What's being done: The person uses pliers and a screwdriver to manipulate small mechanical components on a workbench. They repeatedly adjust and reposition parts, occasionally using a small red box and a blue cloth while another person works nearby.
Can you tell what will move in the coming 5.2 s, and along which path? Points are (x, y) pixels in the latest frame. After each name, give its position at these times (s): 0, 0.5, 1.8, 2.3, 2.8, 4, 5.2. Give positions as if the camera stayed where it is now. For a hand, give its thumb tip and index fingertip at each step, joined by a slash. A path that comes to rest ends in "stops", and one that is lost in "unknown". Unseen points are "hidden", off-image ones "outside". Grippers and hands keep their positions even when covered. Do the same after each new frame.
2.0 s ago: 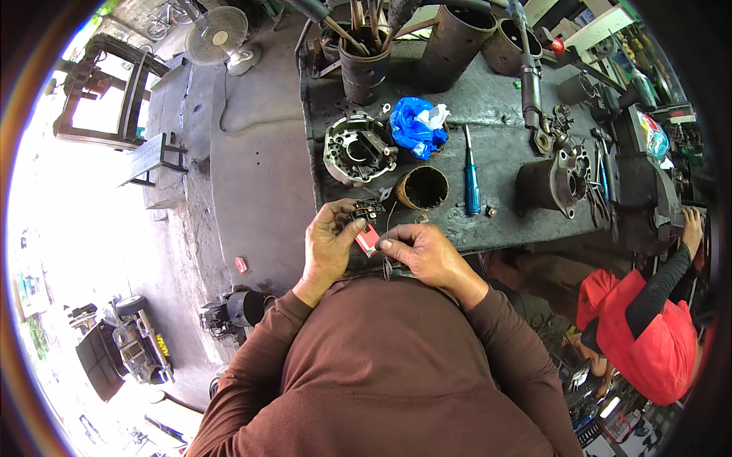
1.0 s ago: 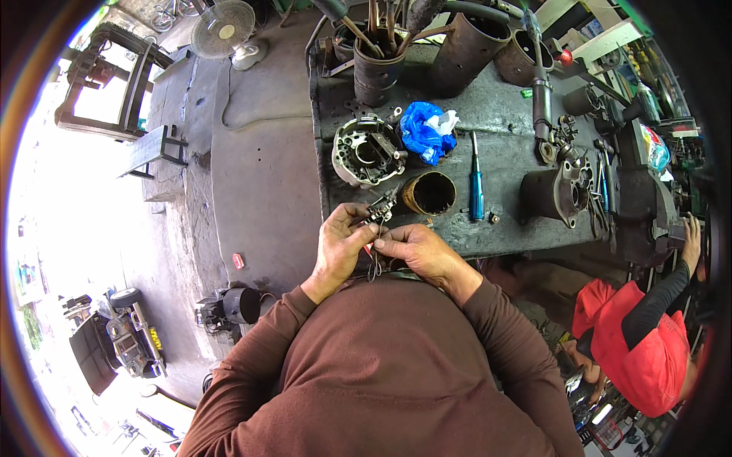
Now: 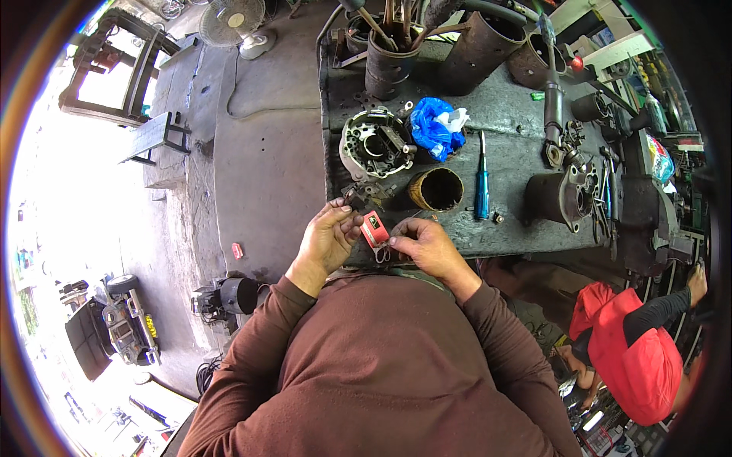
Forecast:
small dark metal brush holder assembly: (356, 199) (355, 196) (382, 202) (377, 195) (374, 191) (367, 196) (349, 197)
thin looped solder wire: (380, 252) (359, 241) (361, 206) (370, 206) (369, 206) hidden hidden
left hand: (344, 207)/(342, 203) (350, 209)/(349, 204) (355, 210)/(360, 215) (357, 206)/(358, 205) (363, 205)/(355, 194) (362, 211)/(354, 200) (344, 210)/(340, 199)
right hand: (390, 241)/(389, 242) (378, 234)/(374, 236) (400, 226)/(408, 192) (367, 230)/(364, 227) (369, 213)/(369, 221) (455, 220)/(453, 220) outside

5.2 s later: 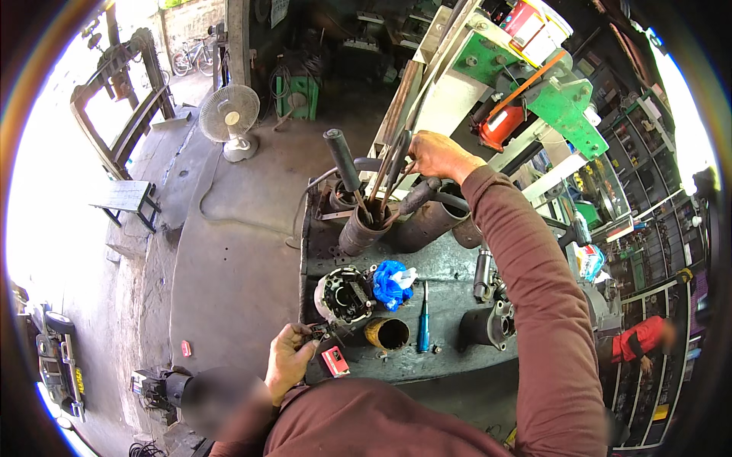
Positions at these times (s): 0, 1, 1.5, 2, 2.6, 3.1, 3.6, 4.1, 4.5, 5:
small dark metal brush holder assembly: (319, 334) (332, 324) (336, 328) (317, 323) (307, 316) (308, 317) (315, 318) (319, 311) (336, 313) (341, 325)
large soldering iron with dark handle: (484, 260) (487, 241) (491, 245) (489, 267) (489, 267) (489, 267) (489, 244) (500, 283) (404, 345) (404, 348)
thin looped solder wire: hidden hidden hidden hidden hidden hidden hidden hidden (334, 320) (342, 335)
left hand: (314, 343)/(311, 334) (327, 335)/(324, 324) (325, 338)/(322, 327) (312, 333)/(308, 324) (303, 328)/(297, 320) (303, 332)/(297, 321) (313, 329)/(309, 318) (318, 322)/(313, 311) (326, 320)/(322, 309) (332, 334)/(328, 323)
right hand: (409, 170)/(397, 160) (486, 248)/(475, 255) (481, 249)/(477, 256) (420, 169)/(415, 154) (411, 176)/(406, 169) (406, 179)/(401, 163) (491, 253)/(497, 253) (483, 318)/(485, 323) (422, 378)/(436, 367) (428, 375)/(440, 362)

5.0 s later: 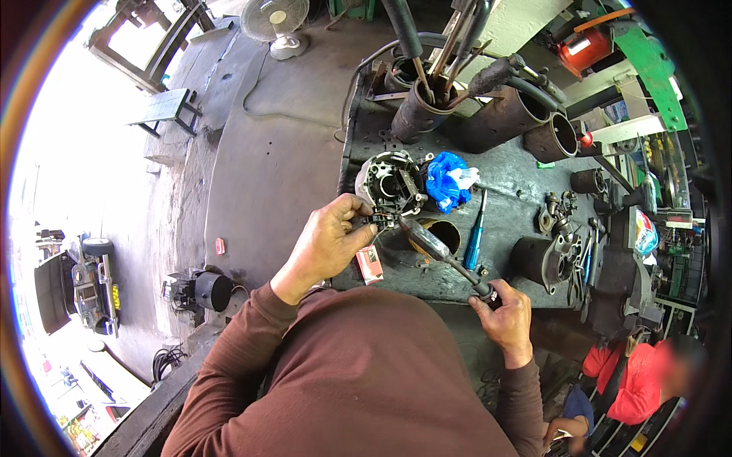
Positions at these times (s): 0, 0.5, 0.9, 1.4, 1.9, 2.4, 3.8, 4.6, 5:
small dark metal brush holder assembly: (382, 218) (380, 220) (378, 223) (378, 224) (380, 225) (380, 224) (381, 226) (397, 233) (406, 239)
large soldering iron with dark handle: (451, 260) (444, 259) (442, 260) (442, 263) (444, 262) (447, 263) (449, 260) (456, 260) (465, 270)
thin looped solder wire: (381, 231) (381, 231) (381, 233) (381, 239) (383, 241) (385, 238) (387, 245) (401, 246) (409, 252)
left hand: (370, 229)/(367, 215) (371, 231)/(364, 217) (372, 232)/(365, 217) (373, 233)/(366, 218) (375, 235)/(368, 219) (379, 233)/(373, 220) (382, 235)/(374, 219) (392, 240)/(389, 226) (397, 248)/(394, 235)
right hand: (470, 301)/(486, 288) (465, 299)/(483, 285) (461, 303)/(479, 290) (462, 304)/(480, 293) (465, 306)/(483, 295) (465, 308)/(483, 298) (476, 305)/(498, 292) (513, 312)/(536, 292) (520, 326)/(543, 306)

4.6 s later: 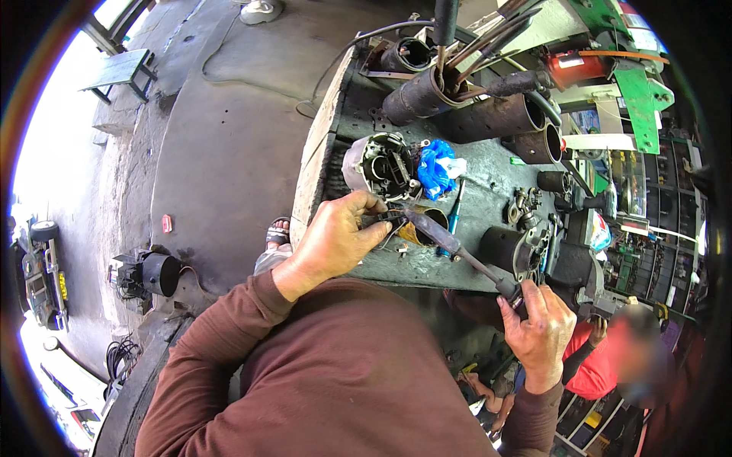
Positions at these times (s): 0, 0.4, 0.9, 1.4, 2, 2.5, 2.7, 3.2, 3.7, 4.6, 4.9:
small dark metal brush holder assembly: (389, 218) (399, 225) (408, 231) (419, 241) (424, 250) (421, 268) (415, 275) (417, 267) (420, 252) (416, 246) (418, 239)
large soldering iron with dark handle: (462, 252) (470, 263) (482, 269) (492, 263) (498, 262) (492, 270) (488, 276) (490, 271) (497, 274) (500, 272) (527, 277)
thin looped solder wire: (393, 232) (401, 239) (409, 244) (414, 241) (410, 235) (412, 253) (412, 265) (413, 257) hidden hidden hidden
left hand: (384, 225)/(380, 211) (390, 234)/(385, 220) (396, 243)/(394, 228) (403, 245)/(405, 231) (407, 241)/(407, 235) (406, 259)/(408, 253) (404, 267)/(404, 262) (402, 257)/(403, 251) (406, 256)/(407, 241) (406, 256)/(409, 236) (403, 250)/(406, 227)
right hand: (503, 300)/(526, 284) (511, 314)/(533, 296) (531, 317)/(551, 295) (544, 316)/(566, 289) (560, 310)/(576, 280) (585, 291)/(580, 267) (580, 296)/(576, 272) (571, 300)/(572, 278) (542, 322)/(559, 297) (592, 306)/(587, 283) (601, 321)/(608, 292)

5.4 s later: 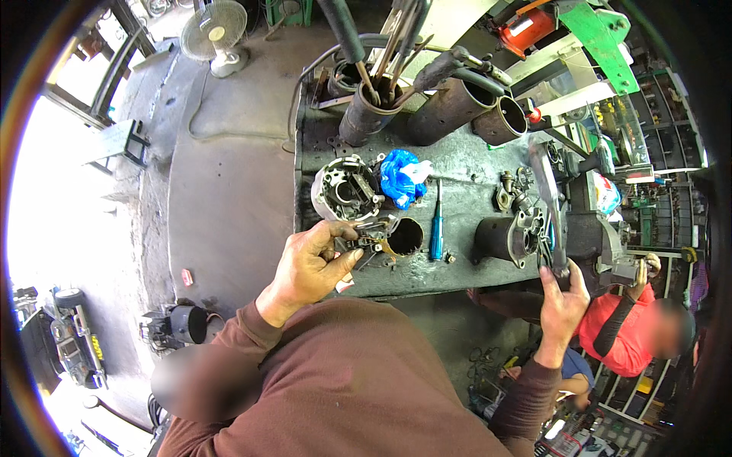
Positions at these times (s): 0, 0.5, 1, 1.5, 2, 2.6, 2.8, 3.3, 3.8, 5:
small dark metal brush holder assembly: (368, 239) (349, 239) (346, 239) (366, 274) (374, 276) (372, 280) (378, 289) (415, 301) (429, 306) (415, 262)
large soldering iron with dark handle: (555, 217) (526, 164) (519, 140) stops
left hand: (356, 253)/(352, 236) (337, 246)/(326, 230) (324, 250)/(312, 236) (344, 281)/(339, 268) (347, 275)/(342, 266) (347, 278)/(344, 266) (357, 289)/(349, 276) (382, 299)/(373, 287) (395, 310)/(385, 301) (365, 263)/(372, 270)
right hand: (545, 267)/(556, 261) (515, 183)/(503, 186) (522, 159)/(503, 160) (419, 299)/(423, 295) (397, 313)/(396, 314) (413, 369)/(407, 358) (414, 363)/(412, 354) (404, 341)/(397, 334) (398, 319)/(393, 315) (453, 336)/(452, 328)

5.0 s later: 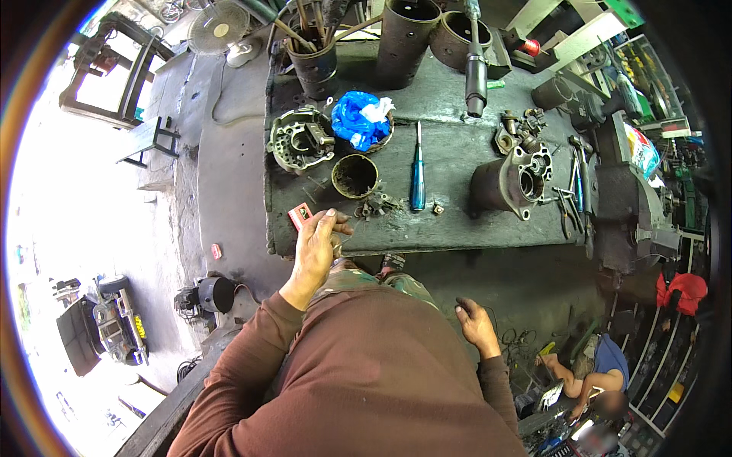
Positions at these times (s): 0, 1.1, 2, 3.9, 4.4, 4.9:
left hand: (329, 212)/(343, 221) (318, 311)/(321, 301) (305, 311)/(308, 308) outside outside outside
right hand: (458, 308)/(460, 298) (451, 295)/(454, 288) (418, 301)/(423, 291) outside (482, 4)/outside (474, 2)/outside

